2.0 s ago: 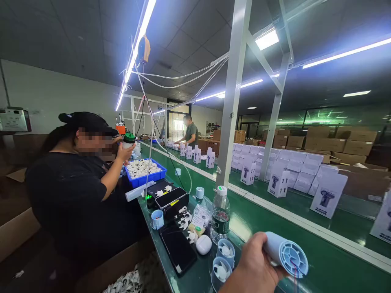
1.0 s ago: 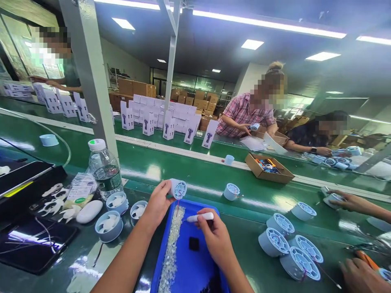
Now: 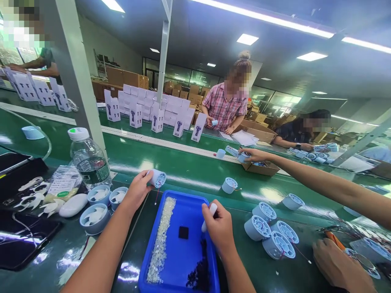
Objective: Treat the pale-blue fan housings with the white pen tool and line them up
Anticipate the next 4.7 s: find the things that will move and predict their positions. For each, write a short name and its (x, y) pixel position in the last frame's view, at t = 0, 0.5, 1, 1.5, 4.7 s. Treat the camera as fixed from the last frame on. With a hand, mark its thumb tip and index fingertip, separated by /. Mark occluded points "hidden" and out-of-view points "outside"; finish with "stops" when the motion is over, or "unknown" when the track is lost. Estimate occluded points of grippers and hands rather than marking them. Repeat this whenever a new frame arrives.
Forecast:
white pen tool: (210, 216) (211, 215) (203, 216) (197, 217) (196, 199)
pale-blue fan housing: (158, 178) (157, 178) (158, 179) (169, 186) hidden
left hand: (156, 171)/(155, 173) (152, 172)/(153, 172) (153, 172)/(154, 173) (170, 178)/(168, 179) (141, 166)/(138, 163)
right hand: (204, 203)/(213, 218) (205, 204)/(213, 219) (197, 207)/(203, 220) (191, 211)/(192, 217) (196, 197)/(197, 199)

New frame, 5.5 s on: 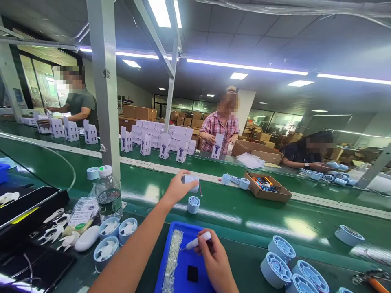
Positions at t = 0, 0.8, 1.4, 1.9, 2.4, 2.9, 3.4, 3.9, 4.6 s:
white pen tool: (198, 241) (206, 242) (208, 243) (221, 253) (220, 249) (214, 251) (214, 250) (201, 251) (223, 227)
pale-blue fan housing: (192, 183) (190, 183) (190, 177) (190, 173) (191, 176) (194, 179) (194, 181) (193, 190) (204, 202)
left hand: (197, 181)/(191, 174) (196, 176)/(185, 176) (194, 171)/(184, 171) (186, 162)/(187, 167) (190, 166)/(188, 172) (195, 170)/(194, 174) (197, 174)/(196, 176) (197, 183)/(194, 186) (210, 195)/(203, 198)
right hand: (200, 237)/(197, 236) (205, 236)/(204, 244) (205, 235)/(206, 245) (215, 238)/(224, 256) (215, 237)/(222, 255) (210, 237)/(216, 253) (210, 237)/(213, 252) (199, 241)/(200, 251) (224, 227)/(223, 224)

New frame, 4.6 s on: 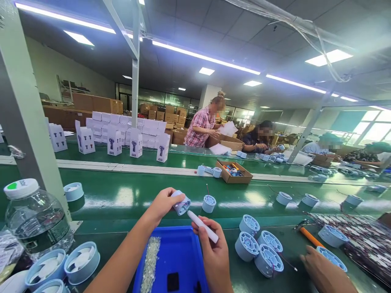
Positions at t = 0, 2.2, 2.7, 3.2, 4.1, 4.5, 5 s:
white pen tool: (202, 225) (197, 216) hidden hidden (202, 252) (198, 253) (197, 254)
pale-blue fan housing: (181, 203) (178, 193) hidden hidden hidden hidden hidden
pale-blue fan housing: (73, 191) (73, 191) (73, 191) (73, 191) (113, 197) (144, 189) (150, 180)
left hand: (187, 195)/(180, 198) (181, 200)/(176, 187) (159, 195)/(156, 189) (133, 195)/(127, 192) (131, 201)/(127, 197) (147, 190)/(145, 186) (156, 173)/(151, 176)
right hand: (203, 226)/(202, 223) (200, 222)/(191, 226) unknown

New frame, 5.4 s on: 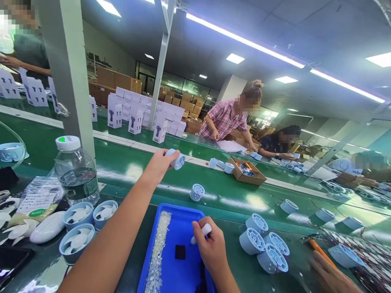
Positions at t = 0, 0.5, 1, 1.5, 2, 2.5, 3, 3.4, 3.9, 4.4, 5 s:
white pen tool: (202, 233) (212, 216) (215, 212) (204, 206) (210, 198) (211, 201) (213, 199) (237, 202) (247, 207) (207, 207) (187, 219)
pale-blue fan housing: (176, 160) (196, 178) (207, 184) (224, 187) (236, 178) (196, 171) (191, 186) (226, 209) (224, 204) hidden hidden
left hand: (182, 150)/(175, 154) (201, 170)/(193, 174) (206, 178)/(198, 181) (210, 172)/(200, 183) (219, 180)/(210, 174) (189, 180)/(189, 168) (181, 195)/(187, 178) (194, 212)/(211, 203) (192, 208)/(209, 200) (183, 189)/(183, 177) (103, 218)/(119, 204)
right hand: (194, 224)/(200, 239) (214, 215)/(211, 213) (215, 211)/(212, 208) (208, 212)/(197, 213) (216, 204)/(201, 206) (214, 207)/(204, 210) (217, 209)/(214, 199) (242, 206)/(231, 194) (268, 194)/(261, 201) (208, 207)/(205, 207) (189, 216)/(184, 218)

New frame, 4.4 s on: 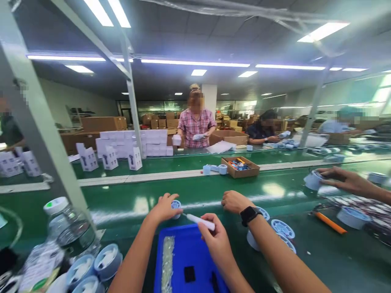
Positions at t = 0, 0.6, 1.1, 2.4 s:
white pen tool: (200, 221) (185, 241) (191, 242) (208, 247)
pale-blue fan housing: (108, 261) (111, 266) (139, 205) (157, 186)
left hand: (179, 210)/(177, 198) (105, 271)/(119, 250) (148, 203)/(141, 188) (162, 178)/(156, 179)
right hand: (199, 221)/(200, 221) (185, 237)/(183, 241) (189, 238)/(195, 247) (202, 231)/(211, 248)

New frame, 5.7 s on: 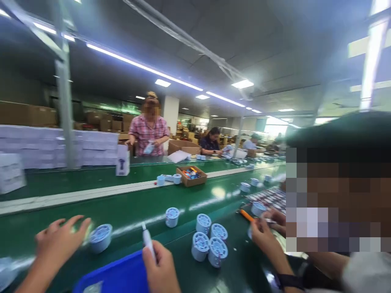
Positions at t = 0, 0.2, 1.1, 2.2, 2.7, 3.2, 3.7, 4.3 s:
white pen tool: (148, 243) (143, 253) outside outside (150, 255) (152, 249) (138, 264) (135, 267)
pale-blue fan housing: hidden outside (76, 237) hidden (117, 237) (124, 234) (125, 243) (125, 247)
left hand: (79, 222)/(74, 223) (51, 247)/(39, 243) (81, 229)/(81, 225) unknown
right hand: (145, 245)/(142, 254) (145, 255)/(145, 247) (117, 291)/outside (130, 284)/outside (149, 257)/(150, 251) (151, 253)/(152, 245) (132, 278)/(128, 281) (130, 278)/(130, 274)

